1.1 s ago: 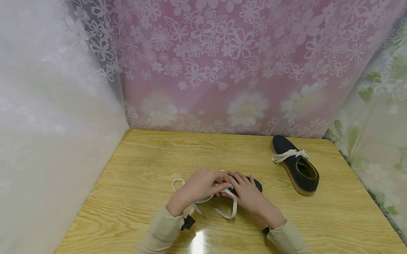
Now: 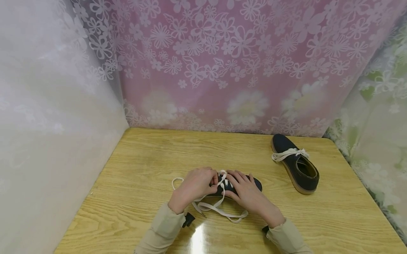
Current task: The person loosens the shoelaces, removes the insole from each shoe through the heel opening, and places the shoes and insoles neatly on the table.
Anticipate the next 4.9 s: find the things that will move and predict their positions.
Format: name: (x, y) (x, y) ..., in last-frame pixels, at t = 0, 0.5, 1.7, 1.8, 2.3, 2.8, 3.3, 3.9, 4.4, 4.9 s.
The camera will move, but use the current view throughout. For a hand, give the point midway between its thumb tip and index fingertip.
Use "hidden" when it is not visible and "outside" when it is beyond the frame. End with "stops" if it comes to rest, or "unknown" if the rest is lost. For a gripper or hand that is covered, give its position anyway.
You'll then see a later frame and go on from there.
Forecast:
navy shoe with white laces: (224, 186) (225, 187) (224, 186) (224, 186) (226, 186) (226, 185) (225, 177) stops
left hand: (220, 185) (229, 160) (212, 191) (214, 189) (231, 155) (224, 186) (225, 182) (229, 153) (228, 169) (229, 163)

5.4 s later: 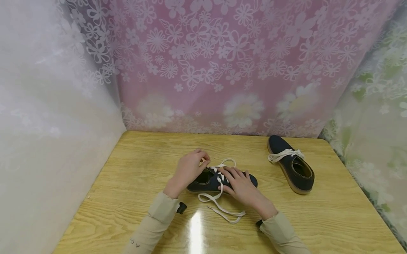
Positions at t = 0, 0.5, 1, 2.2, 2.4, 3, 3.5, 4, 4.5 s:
black insole: hidden hidden hidden (201, 173) (198, 173) (199, 175) (194, 173) (193, 173) (188, 173)
left hand: (214, 162) (204, 173) (199, 176) (198, 163) (194, 163) (208, 177) (198, 175) (202, 172) (207, 182)

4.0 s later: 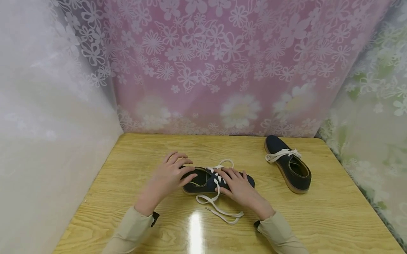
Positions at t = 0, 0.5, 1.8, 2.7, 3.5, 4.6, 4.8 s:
black insole: (190, 174) (185, 174) (182, 173) (181, 173) (181, 175) (179, 170) (173, 169)
left hand: (200, 173) (205, 183) (197, 178) (198, 180) (199, 176) (197, 174) (190, 171)

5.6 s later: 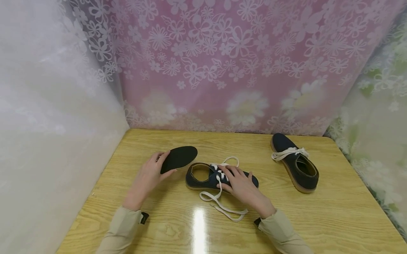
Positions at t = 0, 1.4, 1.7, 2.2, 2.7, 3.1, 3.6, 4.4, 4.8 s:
navy shoe with white laces: (221, 177) (222, 178) (222, 177) (222, 178) (222, 178) (222, 179) (223, 182) (229, 188) (230, 188)
black insole: (172, 160) (164, 161) stops
left hand: (178, 161) (175, 170) (175, 166) (187, 158) (221, 161) (224, 169) (225, 172) (218, 173) (219, 179)
right hand: (222, 175) (222, 175) (223, 175) (226, 174) (217, 205) (227, 205) (241, 189) (251, 177) (253, 170)

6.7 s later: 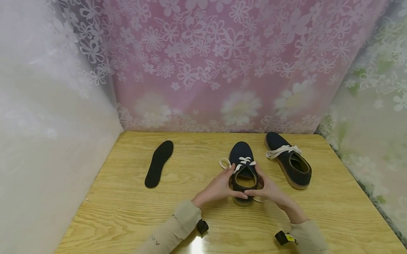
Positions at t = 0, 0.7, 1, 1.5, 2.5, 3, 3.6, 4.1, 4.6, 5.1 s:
navy shoe with white laces: (243, 172) (252, 160) stops
navy shoe with white laces: (288, 159) (288, 159) (288, 159) (287, 160) (287, 164) (286, 172) (286, 178) (283, 187) stops
left hand: (244, 178) (257, 163) (257, 160) (249, 158) (271, 164) (297, 186) (292, 194) (280, 198) (288, 191) (285, 192)
right hand: (255, 175) (265, 151) (265, 148) (277, 151) (303, 160) (303, 171) (301, 176) (301, 166) (293, 159) (295, 162)

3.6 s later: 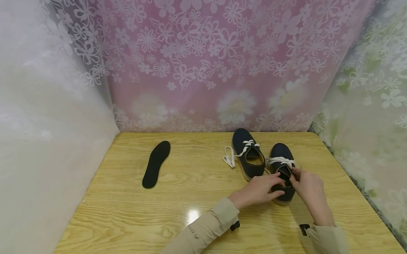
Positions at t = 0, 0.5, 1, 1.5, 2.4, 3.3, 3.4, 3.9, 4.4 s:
navy shoe with white laces: (282, 174) (279, 182) (281, 183) (280, 184) (266, 192) (243, 194) (239, 195) (224, 192) (210, 188)
left hand: (288, 189) (277, 193) (284, 186) (281, 187) (260, 190) (230, 187) (228, 187) (211, 184) (197, 181)
right hand: (296, 171) (295, 161) (288, 155) (289, 158) (290, 171) (272, 190) (270, 192) (258, 185) (249, 164)

